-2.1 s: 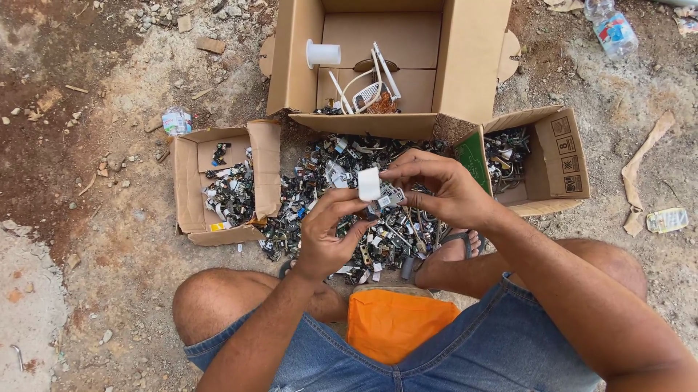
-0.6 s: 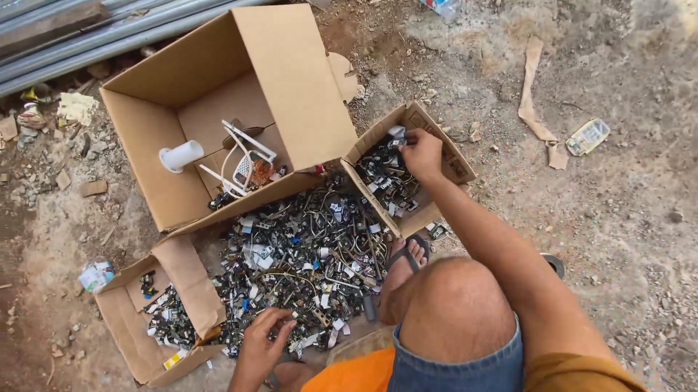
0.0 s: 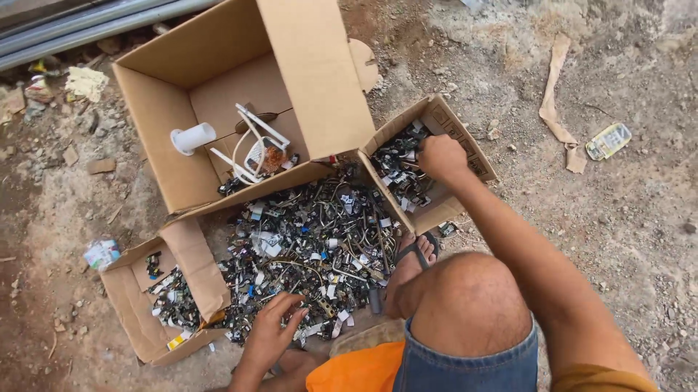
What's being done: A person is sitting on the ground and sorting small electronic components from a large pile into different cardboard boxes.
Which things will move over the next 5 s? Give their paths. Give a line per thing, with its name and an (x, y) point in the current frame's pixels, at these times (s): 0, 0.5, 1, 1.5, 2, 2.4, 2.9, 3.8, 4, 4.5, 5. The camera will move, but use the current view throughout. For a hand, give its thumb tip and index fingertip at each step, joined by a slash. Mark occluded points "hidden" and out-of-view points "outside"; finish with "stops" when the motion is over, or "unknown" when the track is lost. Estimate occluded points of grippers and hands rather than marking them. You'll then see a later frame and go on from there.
small dark circuit board with round motor: hidden hidden hidden hidden hidden hidden hidden hidden (204, 295) (189, 343) (201, 329)
left hand: (304, 309)/(306, 300) (219, 339)/(216, 325) outside (111, 364)/(117, 354) (132, 346)/(136, 335) (139, 341)/(142, 334) (147, 335)/(151, 329) (167, 319)/(168, 311) (174, 312)/(184, 304) (184, 347)/(185, 327) (200, 330)/(200, 312)
right hand: (417, 154)/(423, 155) (303, 275)/(300, 246) (301, 286)/(298, 274) (299, 237)/(291, 221) (304, 233)/(290, 219) (296, 234)/(292, 224) (292, 253)/(289, 231) (261, 286)/(255, 266) (210, 312)/(183, 292) (197, 359)/(175, 337) (203, 350)/(180, 319)

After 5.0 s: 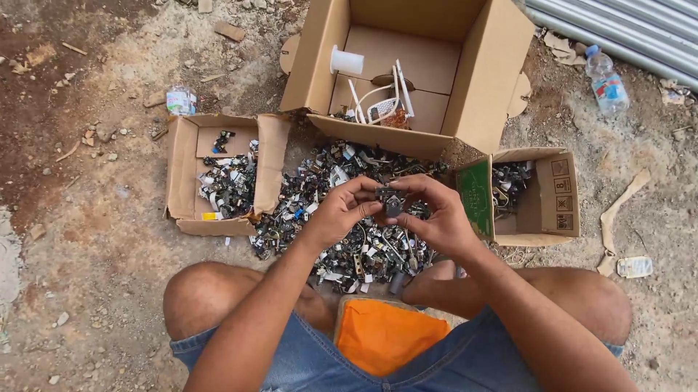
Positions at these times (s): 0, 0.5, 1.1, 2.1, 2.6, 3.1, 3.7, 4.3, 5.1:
small dark circuit board with round motor: (390, 203) (392, 199) (389, 194) (388, 197) (391, 194) (394, 194) (401, 138) (359, 117) hidden
left hand: (380, 203)/(386, 191) (381, 201)/(389, 191) (375, 187)/(391, 209) (379, 202)/(389, 181) (379, 206)/(385, 178) (382, 207)/(391, 179) (388, 249)/(387, 229) (374, 255)/(371, 231) (357, 227)/(353, 208)
right hand: (389, 218)/(393, 184) (388, 216)/(394, 181) (395, 203)/(395, 183) (399, 200)/(394, 194) (406, 192)/(399, 184) (407, 192)/(404, 192) (408, 144)/(410, 140) (362, 117)/(366, 118) (383, 129)/(381, 122)

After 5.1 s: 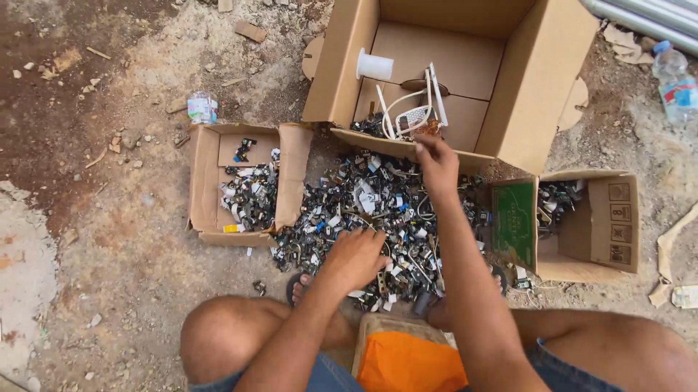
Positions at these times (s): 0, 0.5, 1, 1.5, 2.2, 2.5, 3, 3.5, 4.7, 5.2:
rectangular metal optical pickup assembly: hidden hidden hidden hidden (415, 255) (420, 244) (419, 240) (440, 245) (420, 197) (389, 106)
left hand: (386, 262)/(382, 237) (387, 255)/(385, 238) (394, 251)/(391, 233) (383, 234)/(382, 218) (398, 247)/(399, 212) (402, 237)/(401, 207) (402, 235)/(400, 204) (406, 237)/(425, 231) (405, 264)/(390, 216) (409, 295)/(411, 255)
right hand: (417, 147)/(415, 139) (398, 274)/(398, 272) (402, 276)/(404, 270) (411, 271)/(404, 242) (423, 265)/(436, 207) (425, 256)/(442, 200) (425, 255)/(442, 199) (438, 240)/(442, 195) (425, 198)/(439, 171) (398, 109)/(399, 96)

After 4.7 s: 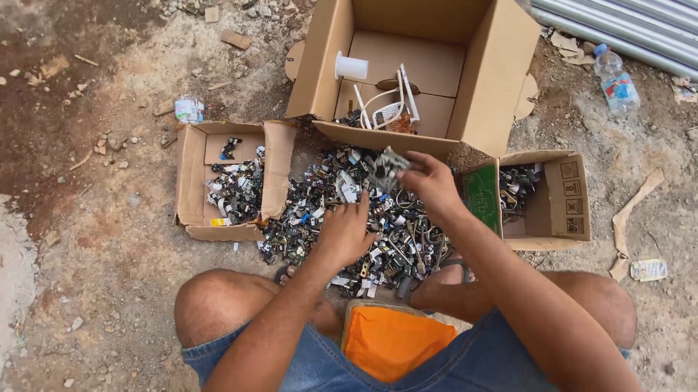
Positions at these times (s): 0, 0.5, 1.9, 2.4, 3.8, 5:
rectangular metal optical pickup assembly: (388, 169) (362, 101) (349, 125) stops
electronic assembly with orange and white ribbons: hidden hidden hidden hidden (370, 191) (358, 179)
left hand: (380, 236)/(366, 194) (386, 267)/(386, 232) (361, 231)/(355, 210) (360, 229)/(353, 208) (354, 207)/(353, 190) (336, 186)/(340, 166)
right hand: (395, 175)/(407, 154) (371, 107)/(372, 95) (398, 210)/(394, 210) (389, 252)/(384, 248) (377, 189)/(378, 162) (368, 183)/(374, 154)

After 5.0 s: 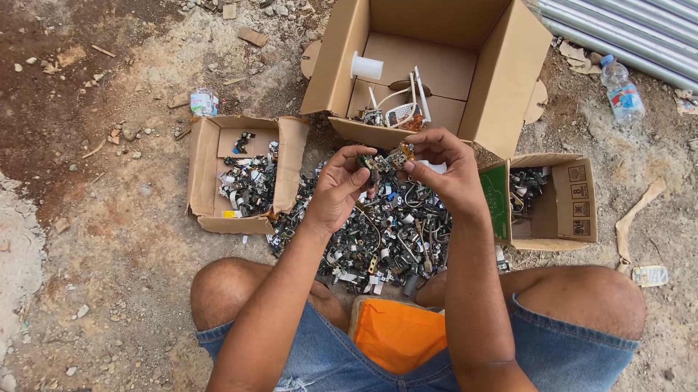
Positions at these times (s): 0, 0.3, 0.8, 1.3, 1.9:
electronic assembly with orange and white ribbons: (390, 162) (386, 162) (377, 164) (406, 142) (378, 127)
left hand: (367, 169)/(372, 151) (360, 165)/(354, 148) (366, 169)/(362, 167) (384, 208)/(386, 195) (390, 286)/(389, 250)
right hand: (401, 166)/(408, 139) (409, 161)/(404, 137) (390, 162)/(380, 137) (419, 140)/(414, 127) (397, 124)/(386, 119)

